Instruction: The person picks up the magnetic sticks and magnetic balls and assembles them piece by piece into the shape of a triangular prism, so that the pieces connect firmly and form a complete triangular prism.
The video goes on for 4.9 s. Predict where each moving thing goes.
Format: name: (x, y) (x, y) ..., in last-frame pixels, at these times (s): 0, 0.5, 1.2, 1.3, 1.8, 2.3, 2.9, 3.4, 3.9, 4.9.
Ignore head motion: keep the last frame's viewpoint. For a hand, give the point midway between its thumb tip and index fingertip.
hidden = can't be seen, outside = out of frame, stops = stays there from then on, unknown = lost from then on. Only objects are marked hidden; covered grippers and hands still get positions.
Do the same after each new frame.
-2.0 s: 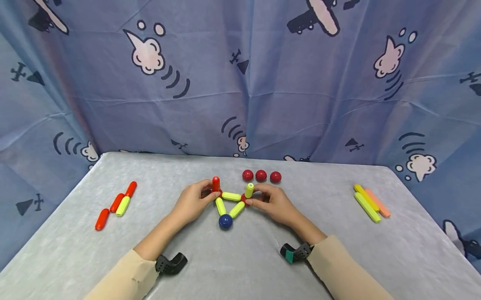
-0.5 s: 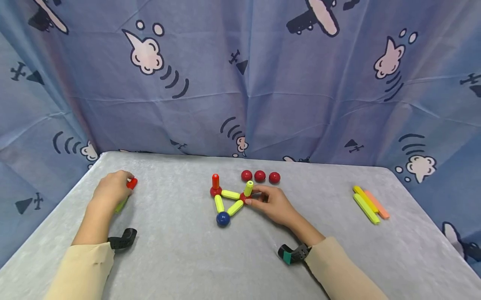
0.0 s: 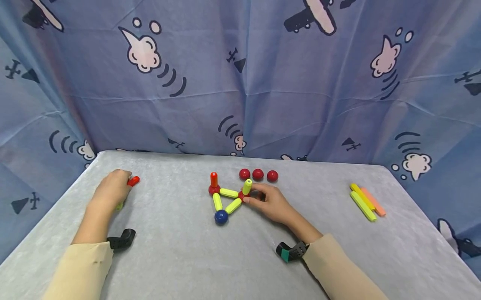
short red magnetic stick: (132, 182) (177, 168) (219, 195) (218, 197) (218, 197) (218, 197) (217, 197) stops
red magnetic ball: (272, 176) (272, 176) (272, 176) (272, 176) (272, 176) (255, 174) stops
red magnetic ball: (258, 174) (258, 174) (258, 174) (258, 174) (258, 174) hidden hidden (223, 154) (223, 160) (223, 159)
red magnetic ball: (244, 174) (244, 174) (244, 174) (244, 174) (244, 174) (244, 174) (244, 174) (244, 174) (244, 174) (216, 187)
left hand: (140, 183) (190, 173) (230, 199) (230, 201) stops
right hand: (251, 196) (254, 194) (254, 195) (254, 195) (277, 176) (259, 174) (263, 173) (229, 156) (247, 159) (220, 186)

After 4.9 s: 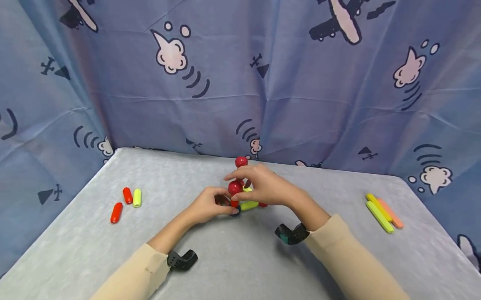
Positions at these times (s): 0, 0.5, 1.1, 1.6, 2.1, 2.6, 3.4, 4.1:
long lime magnetic stick: (380, 217) (380, 217) (376, 211) (347, 198) (267, 184) (261, 185) (257, 192) (252, 193)
left hand: (245, 207) (243, 203) (245, 191) (249, 184) stops
right hand: (239, 188) (315, 185) (390, 218) (355, 204) (278, 189) (270, 190) (265, 198) (262, 198)

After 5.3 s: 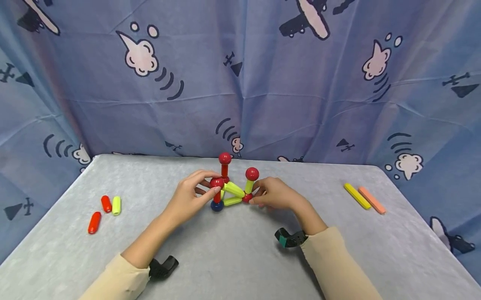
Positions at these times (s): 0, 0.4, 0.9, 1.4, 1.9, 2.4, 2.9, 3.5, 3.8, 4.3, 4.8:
short red magnetic stick: (217, 197) (222, 200) (224, 200) (237, 195) (251, 185) (250, 185) (250, 185) (250, 185) hidden hidden hidden
red magnetic ball: (252, 174) (248, 167) (245, 164) (230, 158) (225, 156) stops
red magnetic ball: (225, 158) (217, 159) (213, 160) (202, 171) (213, 180) stops
red magnetic ball: (217, 183) (222, 186) (227, 189) (240, 184) (254, 173) stops
long lime magnetic stick: (234, 189) (236, 188) (238, 188) (232, 182) (239, 175) stops
long yellow magnetic stick: (358, 196) (358, 196) (358, 196) (358, 196) (358, 196) (358, 196) (327, 186) (262, 164) (240, 178) (230, 183) (227, 185)
left hand: (229, 182) (235, 186) (215, 173) (216, 187) (226, 195) (227, 179) stops
right hand: (259, 198) (254, 184) (252, 188) (240, 193) (253, 192) (329, 176) unknown

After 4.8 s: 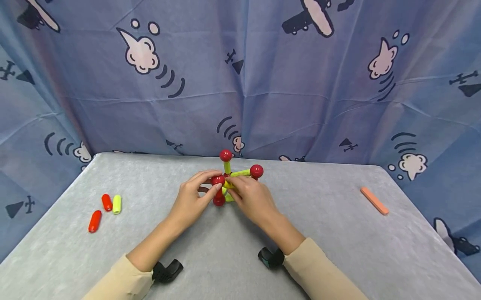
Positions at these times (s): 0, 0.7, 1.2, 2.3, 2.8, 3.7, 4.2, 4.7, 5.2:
triangular magnetic stick-and-ball structure: (228, 192) (233, 191) (234, 191) (250, 195) (250, 195) (249, 202) (248, 202) stops
short red magnetic stick: hidden (253, 183) (252, 184) (265, 176) (264, 176) hidden hidden hidden hidden
red magnetic ball: (225, 155) (226, 155) (225, 155) (233, 171) (233, 171) (235, 184) (233, 184) stops
red magnetic ball: (218, 180) (220, 180) (219, 181) (261, 191) (261, 192) hidden hidden hidden hidden
red magnetic ball: (256, 171) (256, 170) (256, 171) (267, 163) (266, 163) (258, 164) (253, 164) stops
long lime magnetic stick: (240, 173) (241, 174) (240, 174) (250, 176) (250, 176) (245, 186) (242, 191) (245, 178) (246, 179)
long yellow magnetic stick: (229, 185) (236, 187) (237, 187) (252, 188) (252, 187) hidden hidden hidden hidden
long peach magnetic stick: (374, 201) (374, 201) hidden (331, 152) (280, 148) (252, 171) (247, 183) (252, 194) (245, 194)
left hand: (230, 179) (231, 178) (228, 197) (241, 200) (245, 184) stops
right hand: (235, 186) (288, 157) (368, 185) (335, 150) (286, 149) (253, 170) (247, 183) (250, 193) (250, 198)

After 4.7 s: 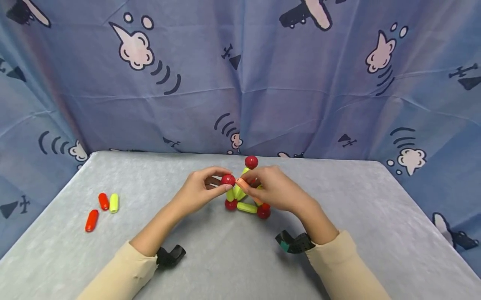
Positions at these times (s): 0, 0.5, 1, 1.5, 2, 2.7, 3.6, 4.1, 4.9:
triangular magnetic stick-and-ball structure: (247, 200) (245, 202) (245, 201) (249, 201) (245, 201) (232, 192) (229, 192) (234, 190) (234, 190)
short red magnetic stick: hidden hidden hidden (254, 175) (252, 175) (251, 180) (246, 194) (251, 190) (251, 190)
short lime magnetic stick: (114, 203) (114, 203) (114, 203) (114, 203) (114, 203) (114, 203) (114, 203) (114, 203) (162, 174)
red magnetic ball: (228, 181) (229, 182) (233, 184) (233, 183) (229, 183) (221, 159) (235, 157) (238, 154) (238, 154)
red magnetic ball: hidden hidden hidden (274, 190) (269, 194) (225, 189) (210, 177) (214, 175) (214, 175)
red magnetic ball: (251, 162) (252, 162) (252, 161) (253, 162) (251, 163) (254, 167) (252, 182) (256, 178) (256, 178)
long yellow magnetic stick: hidden hidden hidden (260, 186) (258, 188) (239, 189) (228, 190) (232, 187) (232, 187)
long peach magnetic stick: (250, 192) (242, 191) (245, 194) (251, 198) (245, 199) (221, 174) (226, 172) (230, 170) (230, 170)
left hand: (240, 181) (240, 182) (244, 184) (245, 185) (237, 198) (222, 181) (221, 191) unknown
right hand: (248, 190) (248, 195) (251, 197) (272, 177) (267, 214) (258, 203) (250, 202) (252, 203) (254, 200)

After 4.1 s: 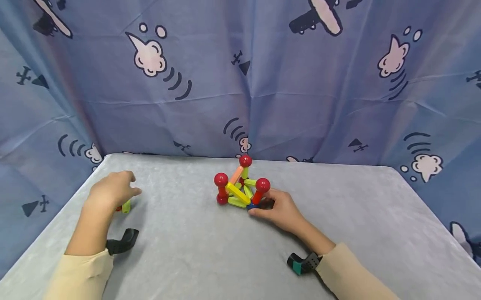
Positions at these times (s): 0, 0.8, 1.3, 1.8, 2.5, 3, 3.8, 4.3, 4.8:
short red magnetic stick: (257, 197) (257, 197) (257, 197) (262, 190) (258, 192) (262, 189) stops
short red magnetic stick: (119, 208) (119, 208) (119, 208) (119, 208) (119, 208) (122, 203) (127, 197) (158, 178) (217, 155)
short red magnetic stick: (105, 221) (105, 221) (105, 221) (105, 221) (105, 221) (108, 220) (111, 219) (131, 209) (155, 197)
short lime magnetic stick: (126, 206) (173, 177) (239, 170) (242, 176) (245, 180) (248, 180) stops
red magnetic ball: (221, 180) (221, 180) hidden hidden (227, 175) (231, 184) stops
long yellow magnetic stick: (238, 193) (238, 193) (238, 193) (244, 193) (243, 192) (249, 191) stops
right hand: (260, 207) (262, 204) (262, 204) (268, 189) (264, 192) (268, 195) stops

